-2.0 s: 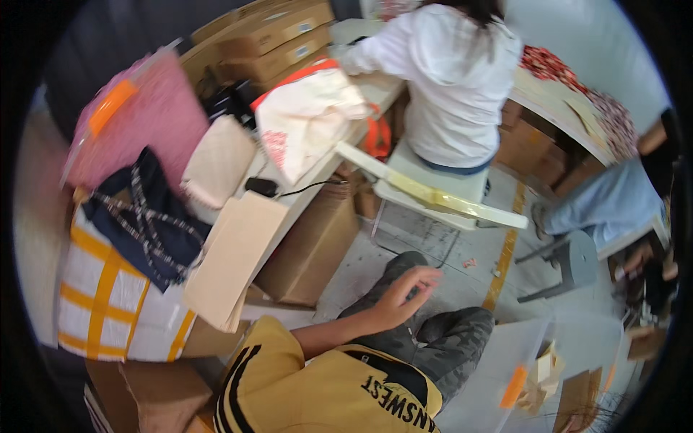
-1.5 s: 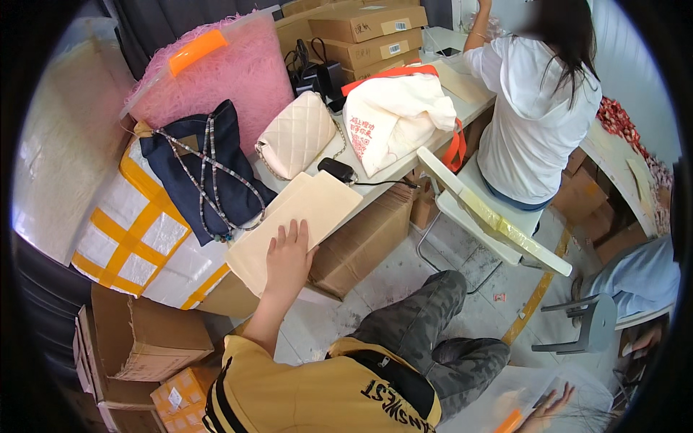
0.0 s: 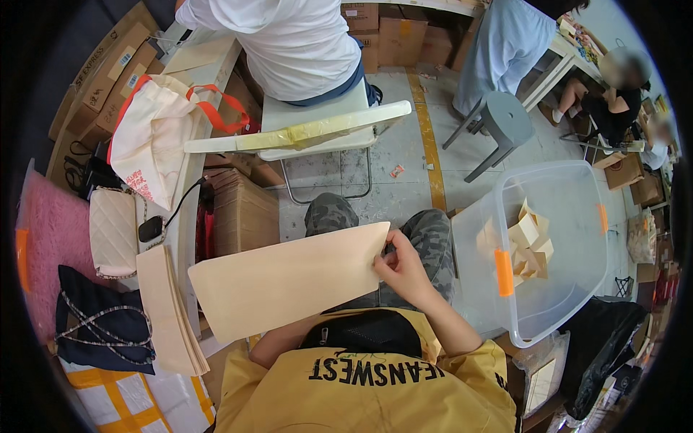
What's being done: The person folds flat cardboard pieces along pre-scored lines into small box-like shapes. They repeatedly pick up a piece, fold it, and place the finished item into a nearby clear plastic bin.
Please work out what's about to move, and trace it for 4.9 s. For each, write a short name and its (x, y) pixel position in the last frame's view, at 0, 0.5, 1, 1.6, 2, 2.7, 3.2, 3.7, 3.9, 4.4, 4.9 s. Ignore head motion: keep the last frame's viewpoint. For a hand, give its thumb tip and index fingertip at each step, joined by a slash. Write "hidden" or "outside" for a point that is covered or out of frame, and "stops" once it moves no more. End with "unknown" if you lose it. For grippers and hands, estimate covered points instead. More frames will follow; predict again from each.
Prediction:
cream die-cut cardboard sheet: (292, 279) (291, 285) (293, 289) (296, 298) (304, 291) (415, 241) (416, 255) (412, 253) stops
left hand: (329, 255)/(346, 241) (335, 256)/(347, 240) (346, 251)/(357, 239) (351, 263)/(363, 251) (355, 265)/(368, 253) (371, 242)/(378, 229) (376, 263)/(383, 241) (359, 243)/(383, 240) (363, 249)/(381, 245) (373, 259)/(382, 249) (366, 246)/(373, 237)
right hand: (375, 259)/(379, 245) (370, 268)/(371, 252) (366, 276)/(374, 261) (365, 274)/(379, 258) (374, 266)/(385, 253) (464, 245)/(491, 218) (383, 261)/(394, 216) (389, 254)/(403, 219) (390, 257)/(401, 223) (391, 259)/(403, 225) (385, 261)/(405, 222)

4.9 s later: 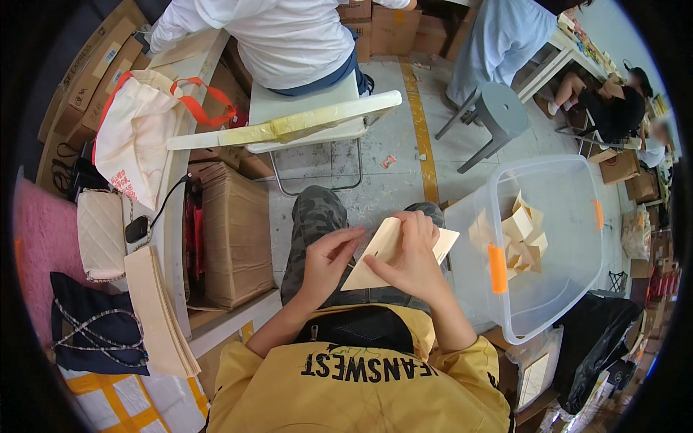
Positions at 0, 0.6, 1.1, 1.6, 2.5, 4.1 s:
cream die-cut cardboard sheet: (396, 252) (399, 254) (410, 255) (431, 255) (354, 214) (319, 240)
left hand: (354, 243)/(361, 233) (360, 254)/(369, 251) (352, 237)/(354, 221) (322, 215)/(323, 196) (343, 226)/(342, 210) (342, 268)/(330, 239)
right hand: (373, 259)/(395, 218) (374, 259)/(395, 220) (380, 251)/(405, 217) (417, 239)/(447, 216) (372, 219)/(404, 176) (362, 227)/(368, 215)

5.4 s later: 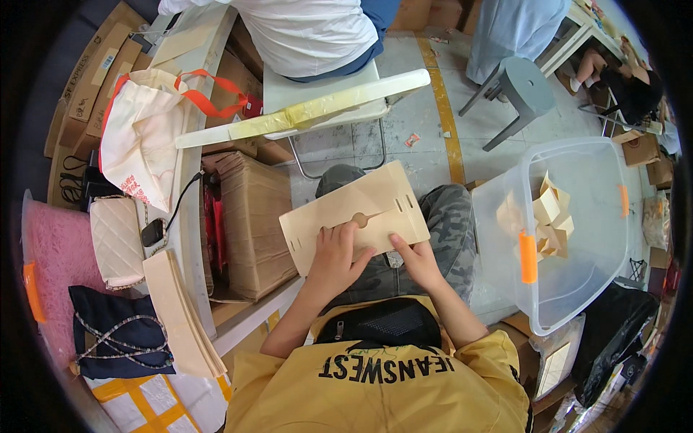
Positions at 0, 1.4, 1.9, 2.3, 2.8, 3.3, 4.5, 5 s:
cream die-cut cardboard sheet: (354, 220) (335, 198) (348, 207) (350, 213) (370, 218) (397, 211) (359, 216) (345, 227)
left hand: (371, 252)/(356, 226) (355, 219)/(335, 198) (371, 229)/(348, 203) (365, 224)/(348, 207) (384, 245)/(372, 228) (400, 268)/(404, 243) (321, 243)/(322, 233) (356, 269)/(328, 220)
right hand: (392, 237)/(390, 222) (382, 235)/(382, 233) (387, 234)/(394, 234) (386, 236)/(393, 239) (397, 235)/(410, 194) (447, 215)/(432, 215) (391, 245)/(392, 222) (360, 264)/(366, 215)

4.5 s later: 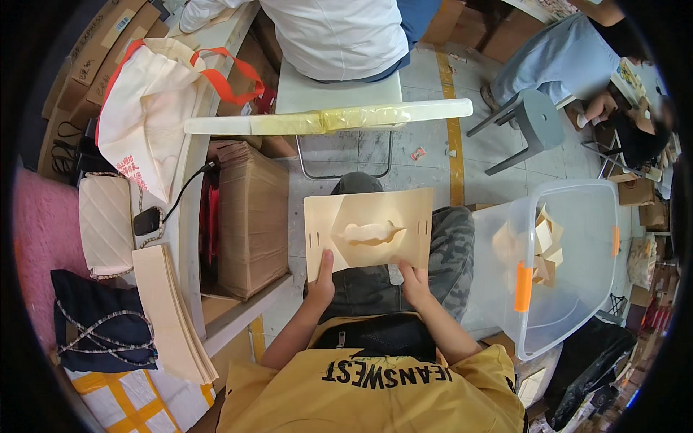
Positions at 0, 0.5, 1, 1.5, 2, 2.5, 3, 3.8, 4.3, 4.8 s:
cream die-cut cardboard sheet: (368, 229) (355, 240) (355, 246) (360, 250) (367, 257) (371, 250) (604, 294) hidden hidden hidden
cream die-cut cardboard sheet: (168, 315) (168, 315) (168, 315) (168, 315) (168, 315) (168, 315) (168, 317) (168, 319) (167, 310) (118, 347)
left hand: (325, 253)/(327, 242) (360, 283)/(336, 229) (340, 259)/(345, 234) (339, 252)/(340, 248) (336, 241)/(340, 246) (343, 235)/(346, 236) (363, 223)/(371, 209) (206, 326)/(172, 318) (169, 284)/(168, 294) (153, 392)/(130, 389)
right hand: (397, 262)/(400, 240) (365, 279)/(377, 231) (376, 248)/(386, 209) (374, 244)/(374, 238) (391, 234)/(390, 240) (385, 243)/(387, 241) (613, 364)/(624, 358) (440, 221)/(434, 221) (470, 240)/(464, 243) (471, 233)/(466, 235)

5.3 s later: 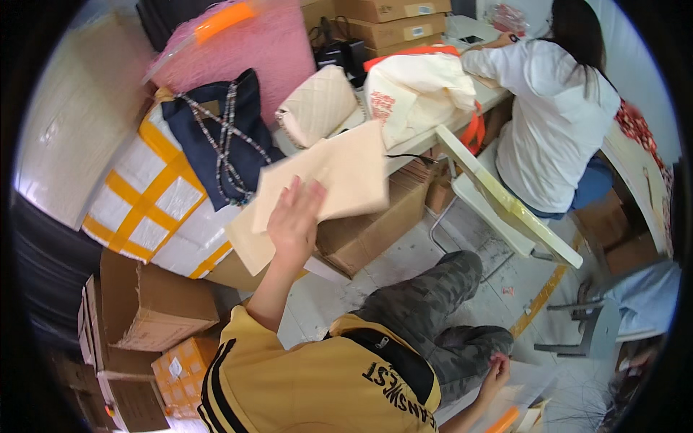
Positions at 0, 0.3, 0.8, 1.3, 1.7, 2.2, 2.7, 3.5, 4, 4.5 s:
cream die-cut cardboard sheet: (323, 176) (455, 268) (473, 293) (415, 322) (405, 319) (405, 318) (402, 319) (413, 316) (488, 356) (476, 368)
left hand: (324, 213)/(330, 195) (433, 308)/(449, 309) (426, 341)/(436, 336) (443, 337)/(451, 330) (449, 343)/(453, 344) (445, 336)/(453, 330) (452, 338)/(460, 337) (452, 307)/(461, 314) (471, 306)/(477, 316) (460, 347)/(461, 349)
right hand: (499, 358)/(495, 354) (494, 356)/(491, 330) (487, 366)/(491, 357) (458, 352)/(460, 356) (452, 351)/(455, 355) (453, 352)/(456, 356) (448, 352)/(451, 349) (453, 351)/(454, 360) (505, 395)/(509, 396) (465, 356)/(500, 339)

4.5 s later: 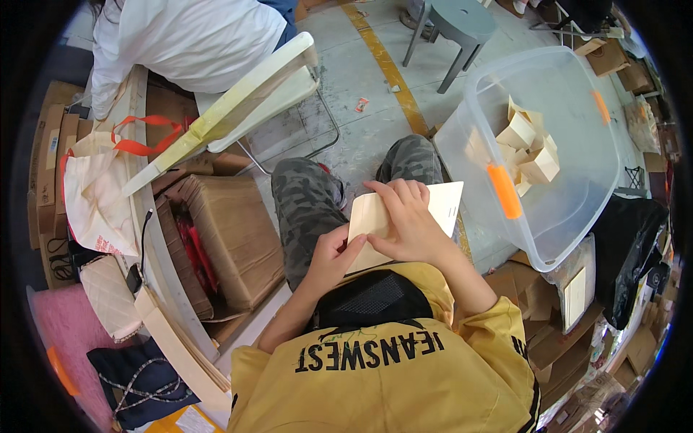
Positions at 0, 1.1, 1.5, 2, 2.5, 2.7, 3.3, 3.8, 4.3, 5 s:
cream die-cut cardboard sheet: (403, 222) (397, 232) (398, 233) (403, 226) (404, 214) (397, 208) (346, 170) (347, 180) (309, 178) (321, 180)
left hand: (363, 236)/(369, 229) (351, 240)/(357, 225) (343, 229)/(348, 217) (344, 240)/(349, 231) (350, 236)/(342, 192) (351, 226)/(326, 190) (356, 212)/(347, 175) (370, 210)/(350, 207) (328, 186)/(329, 181) (354, 225)/(360, 203)
right hand: (376, 236)/(373, 185) (368, 239)/(383, 195) (363, 242)/(384, 196) (362, 238)/(386, 198) (371, 203)/(391, 166) (382, 190)/(394, 156) (393, 182)/(386, 186) (388, 195)/(379, 182) (364, 239)/(367, 235) (375, 211)/(377, 212)

